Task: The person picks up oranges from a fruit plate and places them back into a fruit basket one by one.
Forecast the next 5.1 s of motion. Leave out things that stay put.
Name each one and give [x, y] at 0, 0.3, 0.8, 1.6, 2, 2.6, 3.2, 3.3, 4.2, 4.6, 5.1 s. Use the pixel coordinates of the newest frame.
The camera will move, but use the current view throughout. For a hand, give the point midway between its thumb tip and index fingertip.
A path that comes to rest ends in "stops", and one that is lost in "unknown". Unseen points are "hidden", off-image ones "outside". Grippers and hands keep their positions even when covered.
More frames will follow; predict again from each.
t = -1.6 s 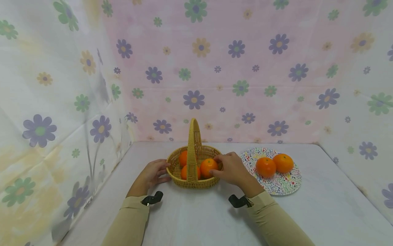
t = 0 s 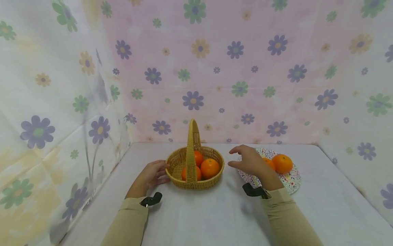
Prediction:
orange: [282, 164] [282, 164] [282, 164] [282, 164] [282, 164] [284, 162] [279, 156] [278, 155] [258, 153] [255, 154] [249, 154]
right hand: [225, 158] [233, 155] [249, 148] [272, 149] [275, 155] [277, 155] [272, 149] [271, 149] [250, 148] [247, 149] [241, 150]

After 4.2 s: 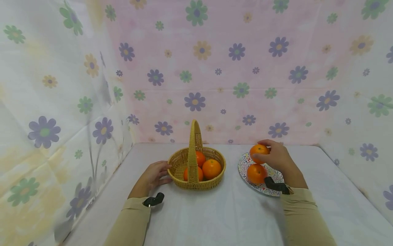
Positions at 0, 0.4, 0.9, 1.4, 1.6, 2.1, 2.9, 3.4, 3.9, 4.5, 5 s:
orange: [259, 154] [257, 154] [250, 154] [243, 157] [240, 157] [228, 160] [217, 163] [214, 163] stops
right hand: [251, 149] [249, 150] [242, 150] [234, 153] [231, 154] [220, 157] [208, 160] [207, 160] [208, 157] stops

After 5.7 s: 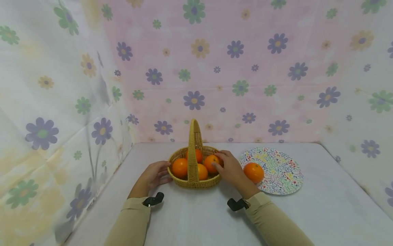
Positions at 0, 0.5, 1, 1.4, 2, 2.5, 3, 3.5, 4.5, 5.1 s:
orange: [254, 173] [254, 173] [254, 173] [254, 173] [254, 173] [255, 175] [255, 174] [255, 174] [247, 168] [234, 158]
right hand: [209, 159] [209, 158] [209, 158] [220, 161] [241, 164] [247, 166] [249, 172] [249, 172] [241, 167] [228, 158]

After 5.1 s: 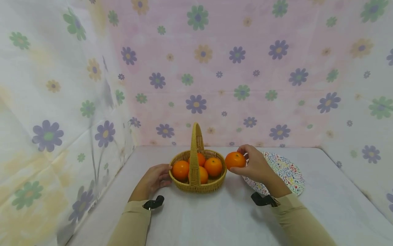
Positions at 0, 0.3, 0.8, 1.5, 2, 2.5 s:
orange: [235, 162] [226, 162] [218, 164] [214, 166] stops
right hand: [229, 162] [221, 161] [214, 163] [210, 167] stops

